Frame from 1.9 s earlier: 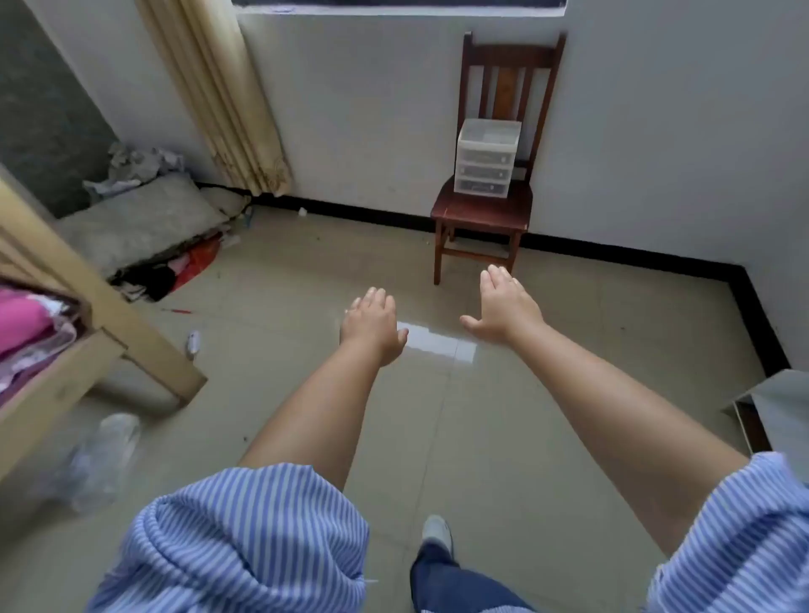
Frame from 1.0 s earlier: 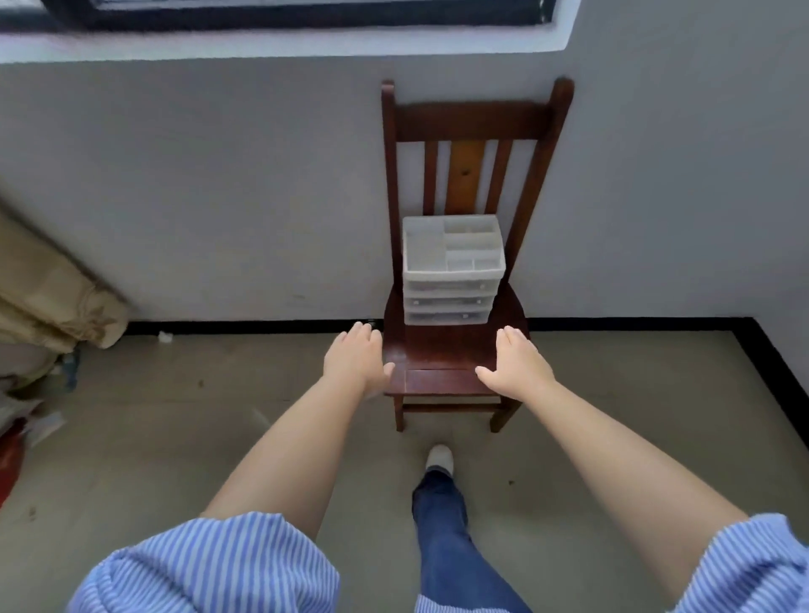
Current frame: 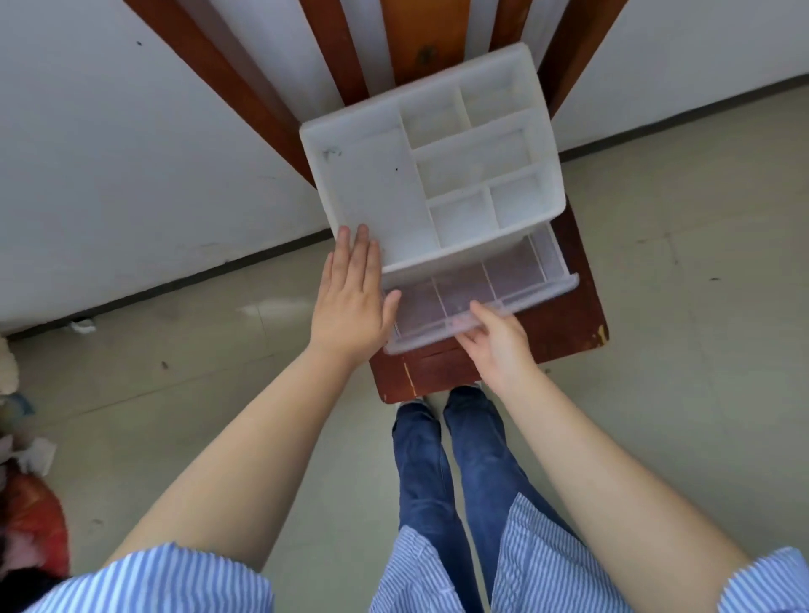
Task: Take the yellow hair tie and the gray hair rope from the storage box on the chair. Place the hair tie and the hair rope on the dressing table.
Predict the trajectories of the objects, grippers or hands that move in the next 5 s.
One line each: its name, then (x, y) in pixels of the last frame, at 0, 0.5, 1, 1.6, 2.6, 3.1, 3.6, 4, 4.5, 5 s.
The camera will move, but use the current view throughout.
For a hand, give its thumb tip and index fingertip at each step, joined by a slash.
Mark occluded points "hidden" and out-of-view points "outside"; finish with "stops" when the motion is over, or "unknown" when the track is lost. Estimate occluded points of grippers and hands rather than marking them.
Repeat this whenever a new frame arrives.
clear plastic storage box drawer: (478, 293) (475, 309) (475, 309) (447, 260) hidden hidden hidden hidden hidden hidden
yellow hair tie: hidden (457, 283) (457, 303) (396, 301) hidden hidden hidden outside outside outside
gray scrunchie hair rope: hidden (482, 266) (502, 378) (448, 277) outside outside outside outside outside outside
left hand: (394, 286)/(364, 239) (428, 327)/(434, 302) (442, 309)/(435, 304) (382, 295)/(375, 298) outside outside unknown
right hand: (462, 310)/(470, 305) (488, 289)/(490, 268) (513, 388)/(507, 385) (451, 274)/(451, 277) outside outside unknown

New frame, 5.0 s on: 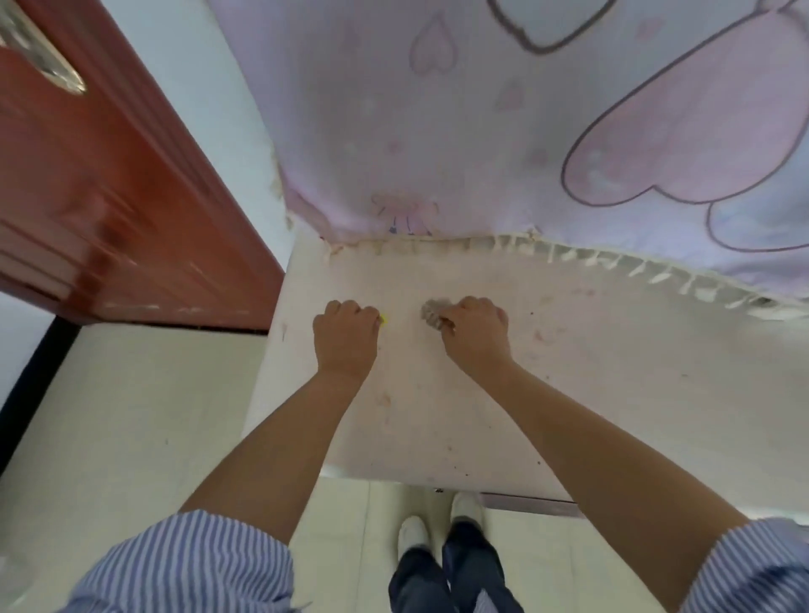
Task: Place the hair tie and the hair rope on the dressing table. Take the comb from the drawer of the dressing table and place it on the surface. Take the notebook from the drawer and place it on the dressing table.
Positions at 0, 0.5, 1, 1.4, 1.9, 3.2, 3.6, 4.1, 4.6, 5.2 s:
wooden drawer with lilac front: (531, 504) (531, 504) (733, 523) (762, 559) (740, 585) (704, 579) stops
thin teal tail comb: hidden hidden hidden hidden (697, 544) outside (574, 425) (501, 374) (517, 371) (517, 371)
wide-tooth teal comb: hidden hidden hidden (736, 523) (736, 523) outside (700, 426) (582, 353) (589, 359) (589, 359)
left hand: (370, 312)/(368, 316) (403, 363)/(394, 346) (621, 524)/(610, 469) (644, 576)/(641, 541) outside outside (573, 358)/(570, 337) (497, 317)/(500, 301) (573, 422)/(571, 408) (560, 559)/(528, 533)
right hand: (449, 319)/(444, 314) (497, 401)/(496, 377) (706, 591)/(714, 554) (705, 594)/(707, 573) outside outside (711, 414)/(695, 409) (577, 332)/(569, 309) (666, 428)/(654, 416) (637, 565)/(627, 533)

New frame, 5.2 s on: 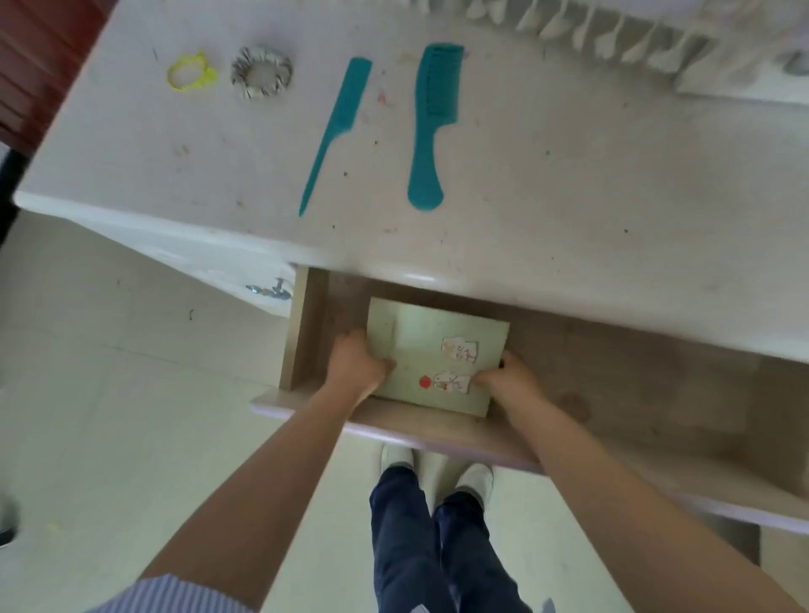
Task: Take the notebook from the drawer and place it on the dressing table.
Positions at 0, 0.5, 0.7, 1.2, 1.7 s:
wooden drawer with lilac front: (544, 398) (544, 398) (544, 398) (539, 394) (546, 374)
green cartoon notebook: (434, 356) (584, 238) (604, 173) (589, 176) (589, 176)
left hand: (388, 363)/(366, 340) (463, 207)/(456, 153) (500, 254)/(495, 205) (523, 459)/(498, 372) (499, 409)/(492, 309)
right hand: (468, 378)/(474, 354) (643, 251)/(660, 261) (605, 212)/(608, 211) (585, 511)/(583, 413) (624, 453)/(653, 329)

